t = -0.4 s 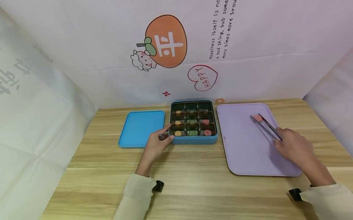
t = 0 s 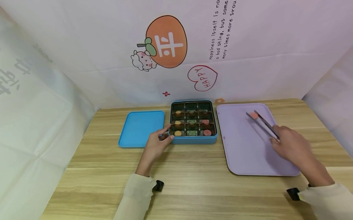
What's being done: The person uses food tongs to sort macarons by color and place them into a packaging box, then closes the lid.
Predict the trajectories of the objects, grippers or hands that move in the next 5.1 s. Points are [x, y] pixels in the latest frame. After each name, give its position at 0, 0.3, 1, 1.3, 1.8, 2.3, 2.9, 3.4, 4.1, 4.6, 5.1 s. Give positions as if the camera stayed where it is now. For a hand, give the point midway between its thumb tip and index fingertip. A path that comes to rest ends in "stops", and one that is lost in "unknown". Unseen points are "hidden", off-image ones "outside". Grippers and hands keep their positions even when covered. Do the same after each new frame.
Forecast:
metal food tongs: [274, 134] [265, 131] [237, 123] [227, 123] [223, 122] [222, 122] [222, 122] [231, 123] [275, 128] [301, 136] [306, 140]
pink macaron: [254, 116] [244, 112] [217, 105] [209, 107] [206, 106] [206, 108] [203, 112] stops
right hand: [277, 139] [267, 134] [240, 125] [230, 123] [226, 121] [226, 120] [226, 121] [237, 122] [281, 128] [308, 139] [314, 142]

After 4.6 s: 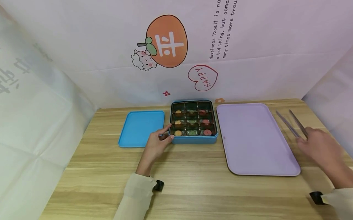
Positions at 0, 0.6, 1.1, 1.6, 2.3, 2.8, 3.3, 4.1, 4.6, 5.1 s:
metal food tongs: [303, 136] [307, 140] [308, 142] [308, 143] [302, 142] stops
left hand: [176, 130] [176, 130] [176, 130] [176, 130] [175, 130] [159, 138] [139, 144] [134, 142] [134, 141] [133, 138]

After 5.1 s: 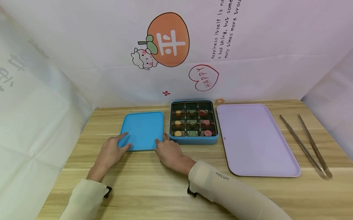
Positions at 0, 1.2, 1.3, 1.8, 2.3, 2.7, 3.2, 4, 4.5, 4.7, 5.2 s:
blue square box lid: [142, 131] [140, 134] [140, 135] [133, 134] [135, 135] [138, 135] [146, 139] [175, 140] [190, 129] [193, 121] [202, 115]
left hand: [133, 138] [122, 143] [120, 143] [112, 144] [112, 144] [115, 144] [122, 145] [148, 146] [163, 134] [165, 127] [166, 119]
right hand: [158, 144] [157, 144] [157, 144] [158, 138] [162, 133] [166, 132] [174, 134] [206, 135] [224, 124] [228, 117] [228, 111]

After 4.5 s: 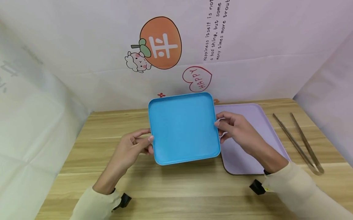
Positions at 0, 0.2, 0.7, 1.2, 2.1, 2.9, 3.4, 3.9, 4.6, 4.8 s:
blue square box lid: [184, 129] [186, 121] [195, 116] [189, 118] stops
left hand: [157, 135] [159, 128] [160, 120] [167, 126] [174, 131] [176, 132] [175, 132] [174, 131] [183, 117] [187, 114]
right hand: [217, 123] [220, 117] [220, 111] [215, 114] [208, 124] [208, 126] [207, 126] [208, 129] [199, 117] [192, 114]

